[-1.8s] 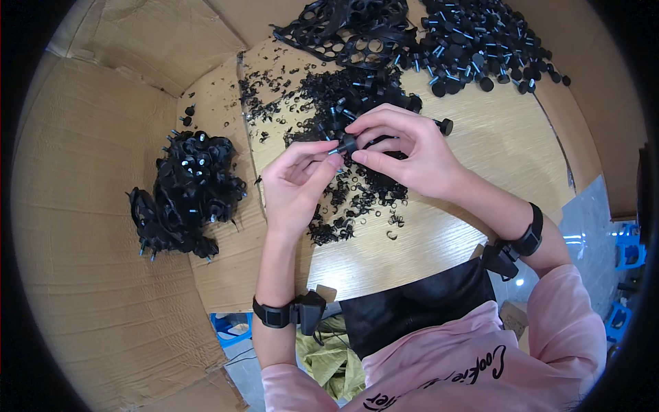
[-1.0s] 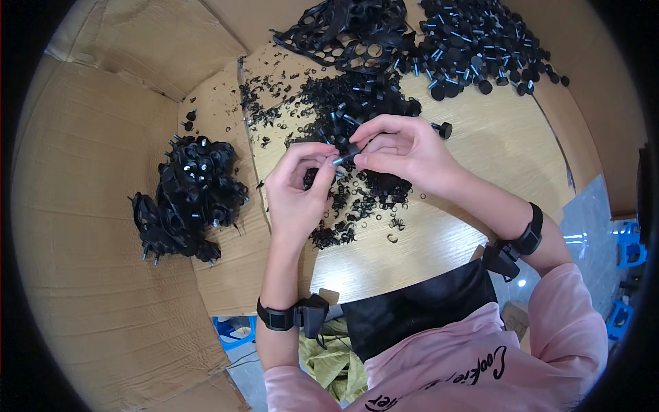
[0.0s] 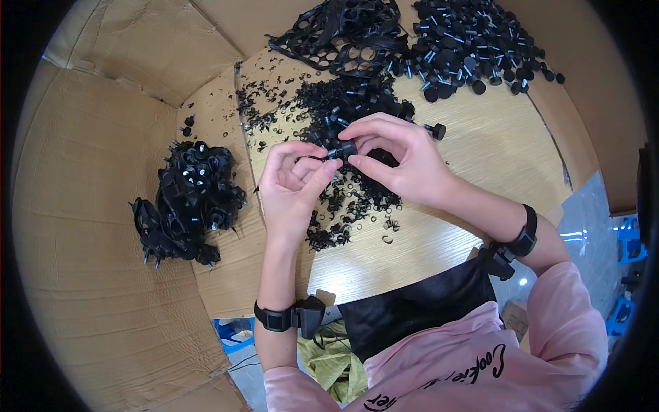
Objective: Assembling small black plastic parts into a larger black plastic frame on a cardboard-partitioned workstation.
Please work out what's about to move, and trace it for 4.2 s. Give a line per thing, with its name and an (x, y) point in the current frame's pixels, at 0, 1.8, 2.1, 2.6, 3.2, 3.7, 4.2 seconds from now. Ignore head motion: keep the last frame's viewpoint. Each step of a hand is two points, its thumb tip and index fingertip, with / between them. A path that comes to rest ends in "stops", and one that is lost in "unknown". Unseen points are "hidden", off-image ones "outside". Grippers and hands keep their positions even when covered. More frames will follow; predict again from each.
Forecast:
black rubber foot with metal stud: (344, 150) (346, 153) (365, 122) (351, 157) (392, 92) hidden hidden
black rubber foot with metal stud: hidden hidden hidden hidden hidden (327, 162) (339, 148)
left hand: (330, 165)/(313, 147) (323, 145)/(319, 141) (325, 152)/(322, 148) (297, 143)/(301, 140) (276, 145)/(273, 141) (324, 171)/(318, 155) (341, 159)/(327, 136)
right hand: (357, 160)/(345, 137) (362, 163)/(350, 136) (372, 136)/(365, 111) (362, 169)/(351, 144) (404, 91)/(389, 76) (383, 107)/(378, 82) (351, 162)/(344, 142)

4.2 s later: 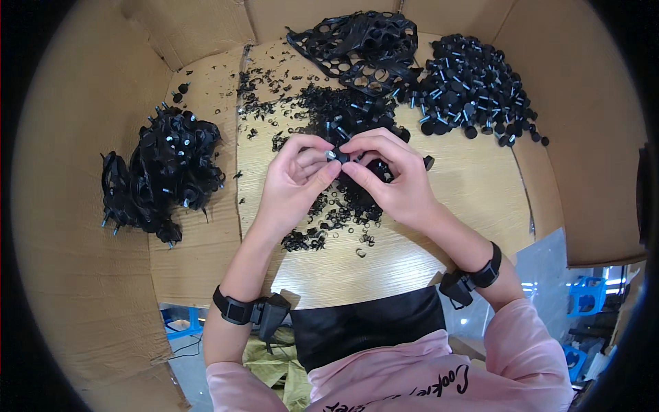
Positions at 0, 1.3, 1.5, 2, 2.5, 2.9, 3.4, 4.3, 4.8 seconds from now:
black rubber foot with metal stud: (339, 154) (342, 158) (341, 158) (342, 155) (340, 164) (337, 166) (336, 170) (338, 161) (340, 164)
left hand: (338, 165)/(328, 140) (319, 161)/(322, 149) (318, 159)/(323, 148) (324, 166)/(324, 147) (317, 166)/(323, 154) (314, 169)/(319, 159) (315, 172)/(317, 161) (327, 168)/(323, 155) (324, 167)/(322, 153)

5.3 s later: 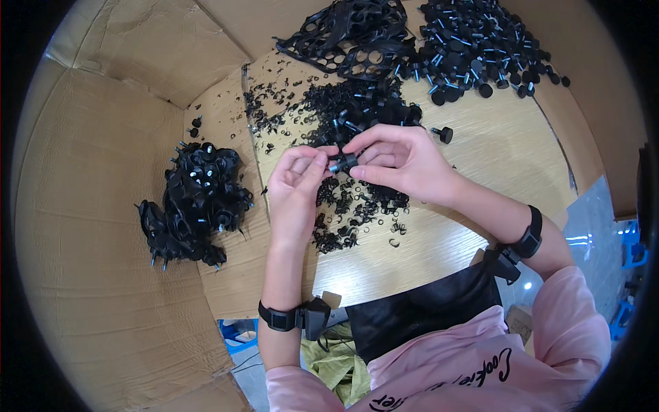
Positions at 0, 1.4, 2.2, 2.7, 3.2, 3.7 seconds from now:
left hand: (323, 158)/(320, 152) (334, 171)/(331, 157) (337, 170)/(331, 155) (325, 167)/(313, 152) (343, 170)/(345, 158) (340, 169)/(337, 153)
right hand: (359, 174)/(350, 150) (360, 173)/(351, 148) (363, 177)/(357, 166) (362, 177)/(350, 158) (372, 170)/(361, 166) (360, 169)/(351, 146)

